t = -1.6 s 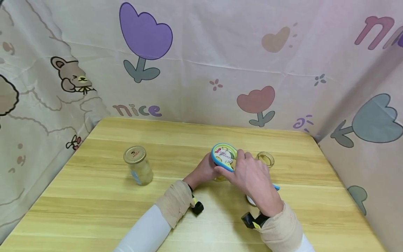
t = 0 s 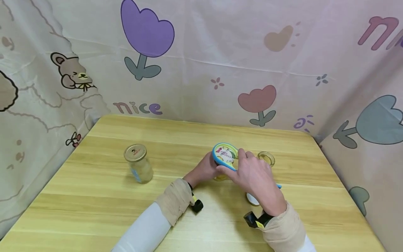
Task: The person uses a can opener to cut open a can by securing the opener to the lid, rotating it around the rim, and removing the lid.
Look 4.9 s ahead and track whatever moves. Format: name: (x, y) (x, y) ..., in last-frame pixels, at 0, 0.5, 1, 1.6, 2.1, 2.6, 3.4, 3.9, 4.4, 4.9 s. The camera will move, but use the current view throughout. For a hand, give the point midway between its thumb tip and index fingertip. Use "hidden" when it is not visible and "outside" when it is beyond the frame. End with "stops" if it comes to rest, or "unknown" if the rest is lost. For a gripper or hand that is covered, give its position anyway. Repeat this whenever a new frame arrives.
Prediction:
blue and yellow jar opener: (234, 165) (234, 166) (235, 166) (236, 166) (240, 165) (245, 179) (250, 219) (236, 225) (228, 227) (228, 224)
jar lid with colorful label: (225, 154) (225, 155) (225, 156) (227, 154) (230, 153) (237, 169) (234, 195) (225, 206) (218, 208) (218, 203)
left hand: (228, 161) (227, 164) (227, 166) (229, 166) (229, 170) stops
right hand: (226, 163) (226, 163) (226, 164) (228, 162) (229, 166) (235, 182) (234, 205) (225, 217) (218, 217) (215, 210)

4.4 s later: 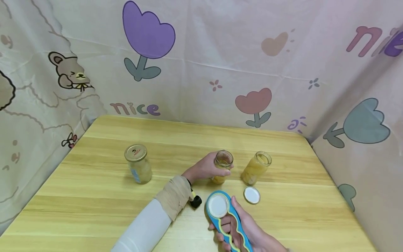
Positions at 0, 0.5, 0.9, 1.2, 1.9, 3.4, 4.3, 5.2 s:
blue and yellow jar opener: (228, 224) (228, 222) (228, 221) (228, 220) (229, 222) (226, 221) (222, 220) (224, 213)
jar lid with colorful label: (218, 206) (218, 201) (217, 200) (218, 200) (219, 201) (217, 199) (210, 198) (210, 198)
right hand: (219, 215) (216, 208) (216, 206) (214, 208) (211, 221) (218, 223) (215, 226) (213, 210)

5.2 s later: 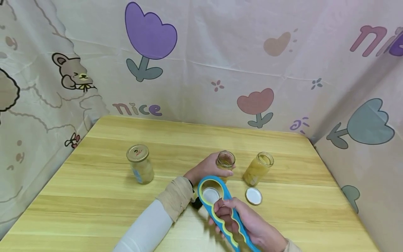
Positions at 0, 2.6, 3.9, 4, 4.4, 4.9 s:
blue and yellow jar opener: (226, 213) (223, 182) (231, 177) stops
left hand: (230, 170) (222, 168) (163, 143) (159, 144) (150, 147) (142, 159)
right hand: (214, 211) (209, 165) (219, 160) stops

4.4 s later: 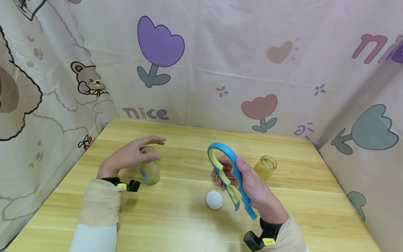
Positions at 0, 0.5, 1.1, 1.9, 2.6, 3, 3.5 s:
blue and yellow jar opener: (232, 178) (232, 177) (231, 178) (227, 178) (226, 179) (222, 177) (217, 173)
gold jar lid: (147, 151) (146, 154) (158, 155) (174, 157) (179, 157) (180, 158) (185, 159)
glass jar of pale fruit: (150, 172) (150, 171) (161, 172) (174, 173) (179, 174) (180, 175) (184, 176)
left hand: (157, 148) (150, 159) (163, 169) (177, 170) (183, 171) (185, 172) (190, 172)
right hand: (220, 162) (220, 162) (217, 161) (214, 161) (213, 164) (211, 165) (208, 168)

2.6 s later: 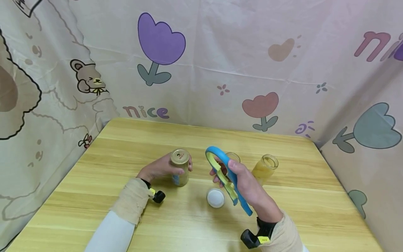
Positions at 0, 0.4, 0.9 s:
blue and yellow jar opener: (228, 178) (224, 176) (219, 172)

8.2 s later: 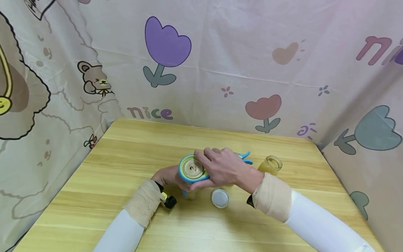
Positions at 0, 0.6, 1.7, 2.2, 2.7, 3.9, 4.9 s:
blue and yellow jar opener: (205, 169) (214, 185) (201, 206) (208, 212) (212, 215) stops
gold jar lid: (193, 168) (200, 184) (195, 205) (191, 207) stops
glass jar of pale fruit: (190, 190) (193, 173) stops
right hand: (192, 176) (197, 190) (190, 211) (189, 208) (194, 209) (191, 210) (191, 214)

